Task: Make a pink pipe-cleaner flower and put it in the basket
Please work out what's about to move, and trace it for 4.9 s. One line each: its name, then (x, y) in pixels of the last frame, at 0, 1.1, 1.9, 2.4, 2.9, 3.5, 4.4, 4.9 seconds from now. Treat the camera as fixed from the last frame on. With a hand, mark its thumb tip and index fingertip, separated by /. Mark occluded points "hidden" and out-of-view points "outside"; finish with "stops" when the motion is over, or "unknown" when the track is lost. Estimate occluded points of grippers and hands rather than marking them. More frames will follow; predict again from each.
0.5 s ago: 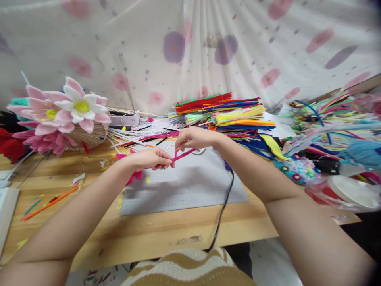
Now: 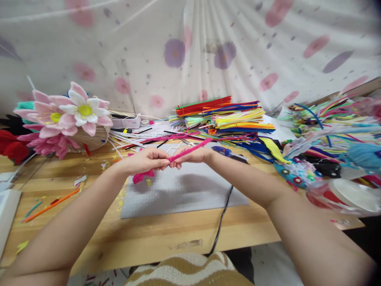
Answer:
magenta pipe-cleaner flower with long stem: (143, 176) (125, 154) (140, 144) (127, 182) (129, 167) (136, 171) (142, 178) (143, 175)
left hand: (171, 163)/(171, 168) (166, 153)/(169, 155) (166, 165)/(169, 165) (165, 162)/(168, 157) (178, 156)/(173, 159) (182, 154)/(180, 157) (183, 154)/(184, 159) (185, 155)/(185, 158)
right hand: (175, 162)/(173, 166) (173, 155)/(173, 160) (174, 162)/(173, 164) (169, 158)/(168, 162) (177, 157)/(178, 161) (187, 149)/(189, 154) (184, 148)/(187, 151) (184, 149)/(186, 151)

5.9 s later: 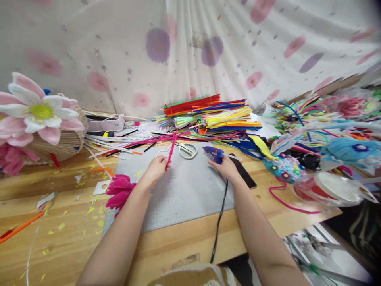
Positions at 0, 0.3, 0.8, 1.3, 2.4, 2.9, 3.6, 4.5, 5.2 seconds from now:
magenta pipe-cleaner flower with long stem: (123, 190) (126, 190) (123, 189) (122, 187) (136, 182) (130, 180) (126, 163) (127, 167) (127, 168)
blue hot glue gun: (217, 155) (215, 152) (211, 150) (216, 153) (216, 157) stops
left hand: (169, 159)/(171, 163) (170, 161)/(171, 165) (168, 161)/(170, 164) (167, 159)/(168, 164) (146, 148)/(151, 145) (172, 173)/(169, 165) (161, 178)/(162, 174) (169, 172)/(168, 172) (168, 172)/(170, 170)
right hand: (210, 161)/(214, 159) (207, 157)/(206, 157) (204, 151)/(204, 156) (210, 159)/(219, 157) (177, 167)/(175, 168) (178, 168)/(176, 170) (169, 176)/(168, 177) (172, 171)/(172, 173) (175, 173)/(174, 176)

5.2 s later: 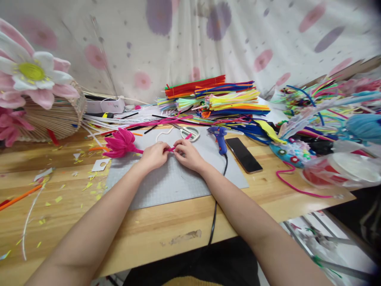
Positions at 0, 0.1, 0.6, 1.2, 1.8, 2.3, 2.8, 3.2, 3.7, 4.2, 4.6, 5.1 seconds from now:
blue hot glue gun: (219, 137) (219, 137) (219, 137) (219, 137) (202, 140) (190, 146) stops
right hand: (175, 153)/(175, 155) (175, 153)/(174, 153) (174, 154)/(171, 154) (222, 153)/(232, 155) (199, 147)/(199, 149) (186, 152)/(187, 152) stops

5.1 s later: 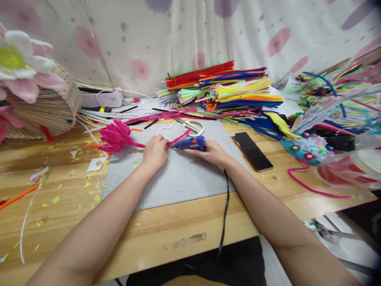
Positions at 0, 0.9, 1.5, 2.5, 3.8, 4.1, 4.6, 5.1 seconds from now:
magenta pipe-cleaner flower with long stem: (119, 137) (120, 137) (110, 133) (114, 130) (127, 123) (119, 128) (105, 123) (96, 120)
blue hot glue gun: (193, 144) (194, 144) (223, 127) (223, 131) stops
left hand: (166, 144)/(169, 145) (166, 144)/(169, 145) (156, 142)/(162, 138) (159, 142)/(163, 140) (142, 131)/(144, 137) (136, 124)/(133, 131) (140, 127)/(125, 137) (134, 122)/(120, 132)
right hand: (189, 152)/(189, 147) (191, 151)/(191, 148) (217, 132)/(222, 132) (164, 142)/(162, 132) (170, 140)/(172, 137) (165, 147)/(167, 145) (162, 148)/(162, 149) (162, 148)/(164, 146)

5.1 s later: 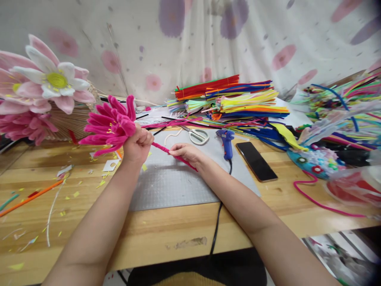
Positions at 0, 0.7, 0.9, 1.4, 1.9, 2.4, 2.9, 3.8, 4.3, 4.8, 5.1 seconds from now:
magenta pipe-cleaner flower with long stem: (117, 128) (133, 118) (131, 121) (124, 139) (124, 150) (122, 150) (122, 149) (125, 142) (124, 142) (124, 139) (123, 143)
left hand: (147, 130)/(135, 139) (177, 149)/(176, 143) (177, 149)/(176, 144) (177, 149)/(176, 145) (176, 148)/(175, 146) (175, 148)/(173, 145) (174, 148)/(172, 146) (178, 148)/(176, 147) stops
right hand: (169, 154)/(171, 152) (173, 148)/(177, 147) (173, 149)/(178, 148) (173, 148)/(178, 148) (174, 147)/(176, 148) (174, 147)/(175, 149) (172, 148)/(174, 152) (173, 148)/(177, 149) stops

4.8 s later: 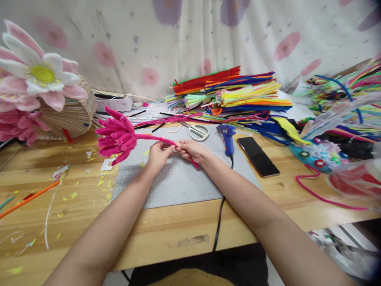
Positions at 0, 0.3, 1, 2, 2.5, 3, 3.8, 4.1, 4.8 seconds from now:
magenta pipe-cleaner flower with long stem: (120, 137) (120, 141) (120, 141) (121, 152) (122, 152) (122, 150) (121, 150) (120, 152) (117, 161)
left hand: (178, 145)/(174, 144) (177, 145)/(174, 144) (177, 145)/(174, 143) (176, 144)/(173, 142) (176, 144)/(173, 142) (177, 145)/(173, 144) (174, 151)/(173, 145) (171, 152)/(172, 143) (175, 144)/(168, 142)
right hand: (173, 146)/(177, 147) (172, 146)/(177, 147) (173, 146)/(177, 146) (174, 145)/(174, 148) (175, 145)/(173, 148) (175, 145)/(173, 148) (175, 145)/(172, 148) (175, 145)/(171, 147) (186, 131)/(181, 136)

